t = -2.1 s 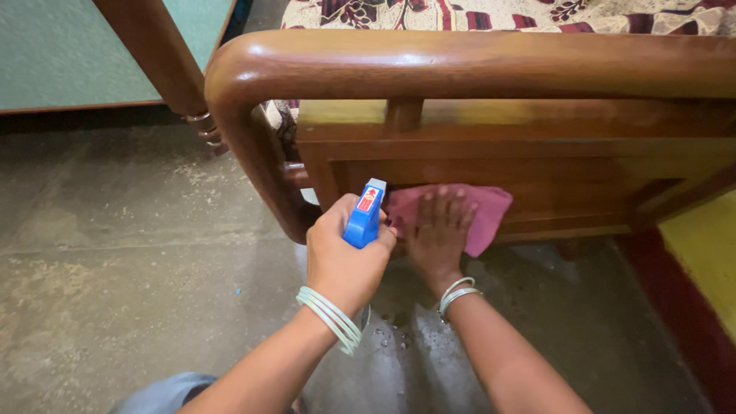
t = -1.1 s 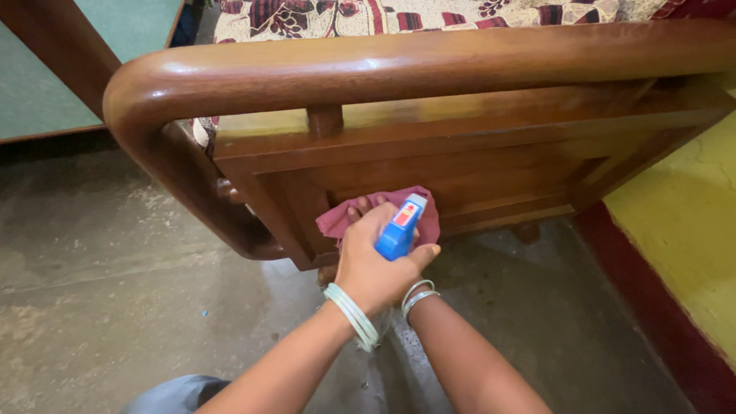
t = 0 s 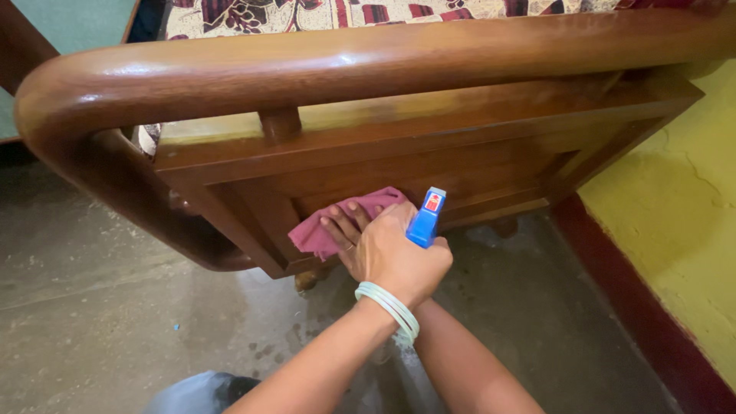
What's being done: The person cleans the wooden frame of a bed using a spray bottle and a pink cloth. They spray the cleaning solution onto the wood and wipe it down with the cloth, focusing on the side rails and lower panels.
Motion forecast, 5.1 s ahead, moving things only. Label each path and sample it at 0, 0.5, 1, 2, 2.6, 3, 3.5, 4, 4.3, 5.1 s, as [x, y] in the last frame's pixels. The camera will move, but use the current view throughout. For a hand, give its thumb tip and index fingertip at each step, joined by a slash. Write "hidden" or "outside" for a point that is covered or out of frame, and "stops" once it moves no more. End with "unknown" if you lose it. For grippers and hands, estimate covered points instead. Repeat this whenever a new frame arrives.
spray bottle with blue nozzle: [423, 228] [400, 227] [337, 231] [297, 239] [318, 240] [321, 245] [314, 248] [314, 246] [319, 247] [322, 247]
pink cloth: [351, 219] [355, 219] [401, 207] [391, 208] [471, 196] [405, 207] [412, 193] [416, 184] [472, 180] [427, 185]
left hand: [430, 238]/[414, 239] [399, 238]/[396, 217] [368, 228]/[349, 221] [327, 237]/[309, 231] [349, 239]/[330, 235] [352, 244]/[335, 239] [347, 249]/[327, 244] [348, 247]/[330, 240] [351, 246]/[333, 242] [355, 246]/[337, 241]
right hand: [382, 218]/[351, 201] [383, 222]/[349, 205] [360, 243]/[357, 213] [347, 240]/[338, 213] [434, 190]/[489, 167] [367, 213]/[390, 183] [416, 194]/[439, 181] [364, 190]/[394, 162] [424, 181]/[466, 161] [380, 198]/[405, 168]

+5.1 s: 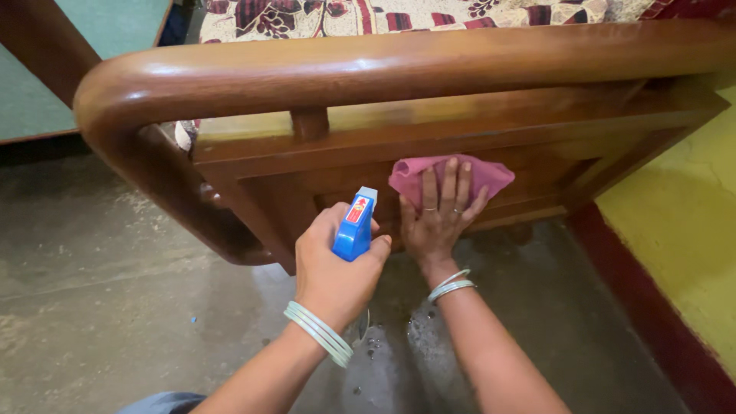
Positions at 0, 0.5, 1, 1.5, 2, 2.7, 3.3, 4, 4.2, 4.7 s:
spray bottle with blue nozzle: [353, 236] [361, 234] [365, 233] [377, 235] [381, 238] [381, 238] [392, 243] [396, 244] [399, 244] [409, 246]
pink cloth: [452, 184] [526, 176] [550, 167] [520, 166] [571, 163] [532, 164] [554, 162] [561, 158] [511, 168] [536, 159]
left hand: [385, 237]/[368, 231] [391, 237]/[374, 230] [394, 236]/[380, 232] [408, 239]/[391, 234] [411, 242]/[395, 236] [412, 244]/[396, 239] [425, 249]/[411, 242] [430, 250]/[415, 243] [434, 251]/[420, 244] [444, 253]/[429, 247]
right hand: [405, 195]/[430, 167] [486, 186]/[520, 155] [517, 165]/[565, 149] [485, 170]/[530, 148] [549, 156]/[589, 149] [511, 158]/[552, 150] [540, 158]/[573, 151] [561, 152]/[587, 146] [502, 166]/[540, 150] [530, 158]/[573, 142]

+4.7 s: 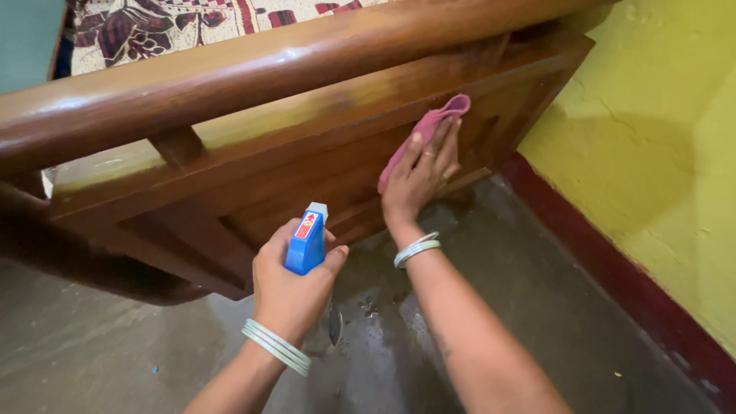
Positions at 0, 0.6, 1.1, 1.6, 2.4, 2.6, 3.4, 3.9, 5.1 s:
spray bottle with blue nozzle: [305, 250] [309, 252] [322, 251] [402, 208] [413, 179] [404, 181] [351, 220] [345, 220] [358, 234]
pink cloth: [423, 138] [467, 126] [386, 154] [393, 151] [390, 146] [395, 150] [489, 113] [453, 125] [501, 128]
left hand: [340, 248]/[326, 245] [344, 253]/[329, 247] [360, 252]/[345, 245] [439, 220]/[397, 212] [446, 186]/[405, 188] [443, 181]/[403, 183] [384, 208]/[363, 210] [381, 210]/[358, 208] [394, 224]/[373, 221]
right hand: [417, 138]/[450, 116] [468, 119]/[491, 109] [370, 159]/[407, 135] [420, 204]/[387, 195] [405, 182]/[373, 188] [407, 181]/[376, 190] [492, 106]/[514, 106] [438, 128]/[468, 121] [524, 117]/[521, 113]

